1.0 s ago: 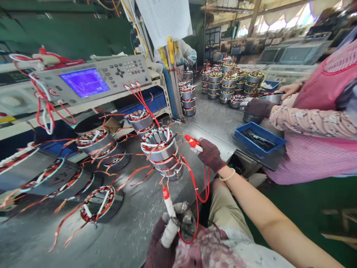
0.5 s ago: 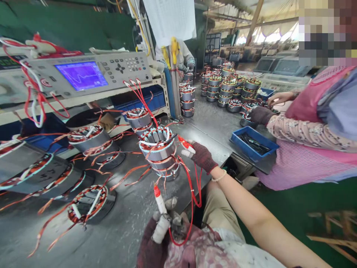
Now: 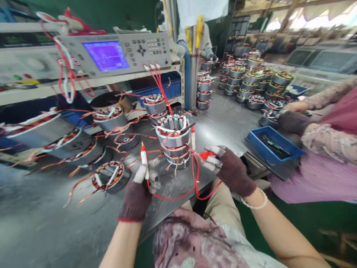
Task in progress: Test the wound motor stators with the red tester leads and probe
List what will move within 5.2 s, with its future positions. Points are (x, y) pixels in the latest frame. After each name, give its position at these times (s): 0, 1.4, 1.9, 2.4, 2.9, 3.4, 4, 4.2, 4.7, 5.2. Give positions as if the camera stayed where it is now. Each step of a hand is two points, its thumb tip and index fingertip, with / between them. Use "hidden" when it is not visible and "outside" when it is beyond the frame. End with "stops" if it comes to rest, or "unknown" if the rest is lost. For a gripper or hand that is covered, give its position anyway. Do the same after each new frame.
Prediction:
red and white test clip: (144, 159) (129, 153) (160, 176) (188, 195) (179, 190) (168, 180) (145, 175) (142, 176) (140, 174) (142, 180)
red and white test clip: (193, 138) (193, 138) (193, 138) (197, 135) (206, 145) (196, 140) (189, 147) (184, 152) stops
red test probe: (208, 156) (207, 157) (234, 136) (221, 139) (212, 141) (204, 143) (189, 172) (185, 171) (185, 171) (195, 171)
left hand: (149, 163)/(154, 167) (134, 161)/(147, 160) unknown
right hand: (208, 162)/(206, 149) (209, 166)/(207, 153) (220, 139)/(217, 131) (195, 137)/(195, 136) (202, 149)/(205, 143) (198, 149)/(200, 141) (195, 180)/(183, 176) (195, 181)/(181, 177) (198, 180)/(181, 177) (202, 177)/(192, 171)

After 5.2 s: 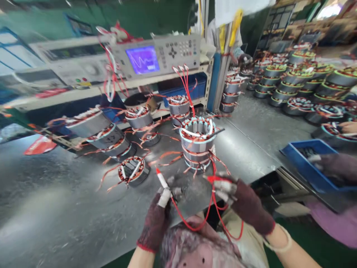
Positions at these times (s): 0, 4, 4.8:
red and white test clip: (213, 151) (225, 145) (230, 149)
red test probe: (216, 180) (230, 150) (236, 152)
copper wound motor stator: (197, 165) hidden (200, 158)
right hand: (224, 188)/(214, 180) (220, 150)/(222, 157) (225, 154)/(231, 151)

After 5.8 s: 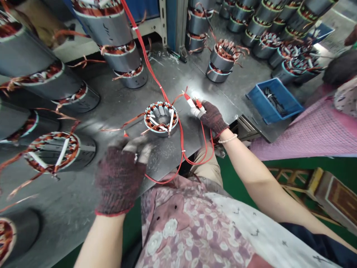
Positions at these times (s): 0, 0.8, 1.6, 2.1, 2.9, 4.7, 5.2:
red and white test clip: (127, 137) (135, 153) (135, 153) (135, 153) (129, 151) hidden (188, 140)
red and white test clip: (191, 103) (189, 102) (191, 104) (187, 104) (188, 111) (185, 106) (202, 122)
red test probe: (199, 104) (199, 103) (201, 108) (195, 108) (162, 137) hidden (213, 123)
left hand: (148, 142)/(141, 136) (177, 92)/(171, 95) (183, 95)/(185, 92) (181, 95)/(179, 89) (133, 162)/(136, 158) unknown
right hand: (192, 110)/(193, 102) (191, 107)/(192, 100) (196, 111)/(196, 102) (189, 112)/(192, 103) (166, 150)/(151, 144) (186, 109)/(189, 97) (200, 133)/(200, 129)

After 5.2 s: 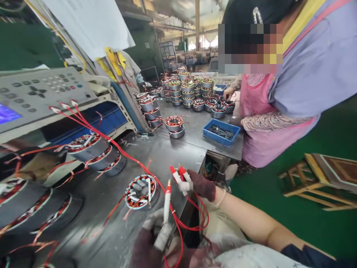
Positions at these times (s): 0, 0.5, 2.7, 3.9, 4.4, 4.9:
red and white test clip: (176, 176) (182, 156) (183, 149) (161, 183) (169, 170) (159, 173)
red test probe: (182, 173) (186, 156) (188, 149) (167, 177) (178, 166) (156, 252)
copper wound motor stator: (142, 193) (142, 191) (172, 123) stops
left hand: (172, 221)/(169, 213) (150, 198)/(148, 187) (166, 173)/(164, 165) unknown
right hand: (174, 189)/(177, 184) (181, 166)/(183, 158) (184, 157)/(184, 153) (162, 202)/(160, 190) (171, 176)/(171, 181) unknown

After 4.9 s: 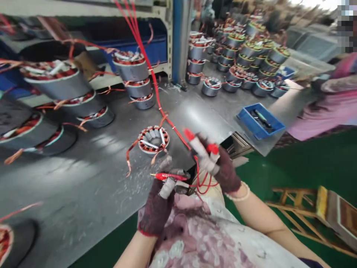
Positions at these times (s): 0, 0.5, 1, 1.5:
red and white test clip: hidden (161, 201) (150, 183) (139, 179)
red and white test clip: (188, 124) (176, 122) (168, 132) (168, 132)
red test probe: (169, 177) (159, 196) (170, 156) (166, 161)
left hand: (173, 182)/(169, 165) (172, 206)/(172, 197) (161, 186)/(163, 186) (153, 181)/(157, 178)

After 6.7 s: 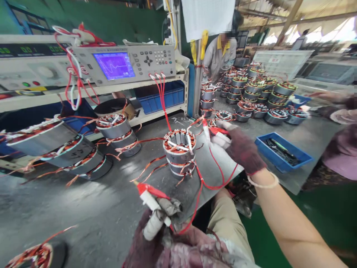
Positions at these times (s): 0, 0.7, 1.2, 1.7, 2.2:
red and white test clip: (150, 198) (139, 169) (140, 168) (191, 210) (184, 203)
red and white test clip: (206, 132) (206, 132) (206, 132) (208, 129) (209, 143)
red test probe: (219, 132) (183, 155) (188, 154) hidden hidden
left hand: (164, 210)/(170, 208) (141, 182)/(160, 181) (143, 183)/(161, 181) (201, 243)/(203, 225) (194, 224)/(196, 213)
right hand: (216, 138)/(217, 126) (192, 169)/(177, 163) (198, 167)/(180, 157) (205, 136)/(207, 126) (206, 149)/(209, 141)

